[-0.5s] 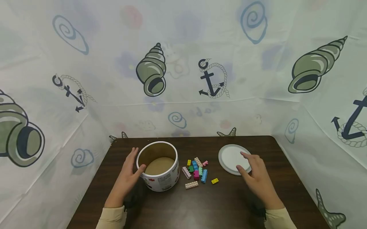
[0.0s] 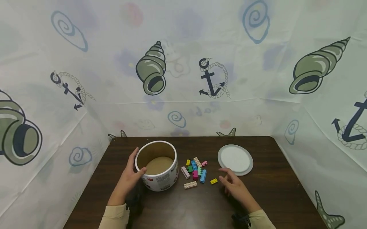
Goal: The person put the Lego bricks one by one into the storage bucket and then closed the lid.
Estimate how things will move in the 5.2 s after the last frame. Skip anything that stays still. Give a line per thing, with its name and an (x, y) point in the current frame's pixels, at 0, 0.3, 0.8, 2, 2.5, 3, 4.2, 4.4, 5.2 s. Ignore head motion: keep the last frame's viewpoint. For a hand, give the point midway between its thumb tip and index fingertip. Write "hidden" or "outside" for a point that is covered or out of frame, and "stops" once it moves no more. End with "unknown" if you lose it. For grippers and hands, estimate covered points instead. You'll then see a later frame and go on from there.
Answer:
small yellow Lego brick: (214, 181) (214, 181) (214, 181) (213, 176) (182, 147) (157, 137) hidden hidden hidden
left hand: (139, 158) (142, 158) (145, 156) stops
right hand: (214, 173) (212, 176) (208, 179) (206, 176) (178, 149) (153, 136) (153, 138) (156, 139) (178, 154)

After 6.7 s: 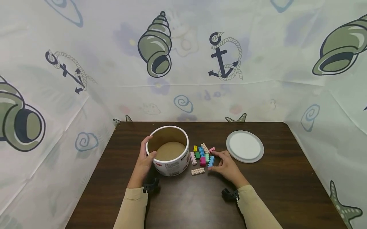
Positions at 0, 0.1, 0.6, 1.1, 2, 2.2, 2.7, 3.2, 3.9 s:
long blue Lego brick: (211, 162) (211, 162) (211, 162) (213, 158) (210, 150) (201, 144) (177, 122) (169, 123) (167, 121)
right hand: (205, 160) (205, 160) (204, 162) (207, 158) (208, 148) (200, 143) (176, 122) (167, 121) (164, 121)

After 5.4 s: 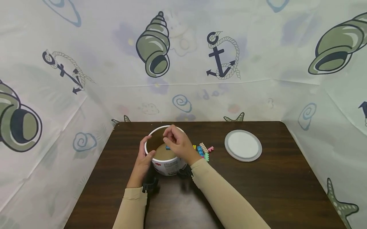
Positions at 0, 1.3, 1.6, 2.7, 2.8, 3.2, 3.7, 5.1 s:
mint green Lego brick: (206, 156) (206, 156) (206, 156) (208, 160) (208, 161) (208, 160) (213, 155) (185, 136)
right hand: (159, 138) (209, 154) (205, 156) (200, 161) (201, 161) (201, 160) (204, 155) (181, 132)

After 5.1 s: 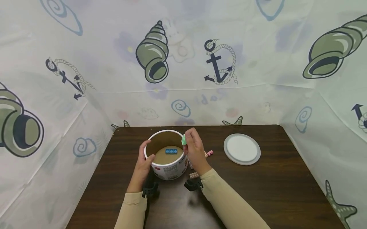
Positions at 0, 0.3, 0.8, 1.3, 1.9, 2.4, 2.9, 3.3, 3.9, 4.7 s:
mint green Lego brick: (184, 140) (172, 127) (168, 130) (168, 130) (162, 160) hidden hidden hidden hidden hidden
right hand: (180, 136) (168, 124) (162, 124) (163, 127) (163, 127) (161, 131) (157, 144) (164, 156) (183, 156) (193, 169)

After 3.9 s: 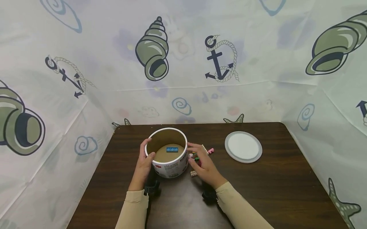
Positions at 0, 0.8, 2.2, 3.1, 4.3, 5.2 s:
long peach Lego brick: (193, 173) (193, 173) (201, 167) (206, 162) (171, 123) (162, 133)
right hand: (183, 155) (194, 167) (194, 165) (199, 158) (168, 119) (159, 129)

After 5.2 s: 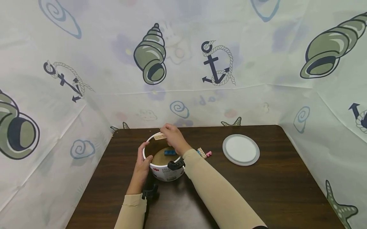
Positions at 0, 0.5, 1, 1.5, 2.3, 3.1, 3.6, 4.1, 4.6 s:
long peach Lego brick: (160, 136) (160, 137) (165, 160) stops
right hand: (157, 132) (156, 132) (156, 130) (156, 130) (163, 141) (201, 154) (194, 159) (190, 164) (190, 164)

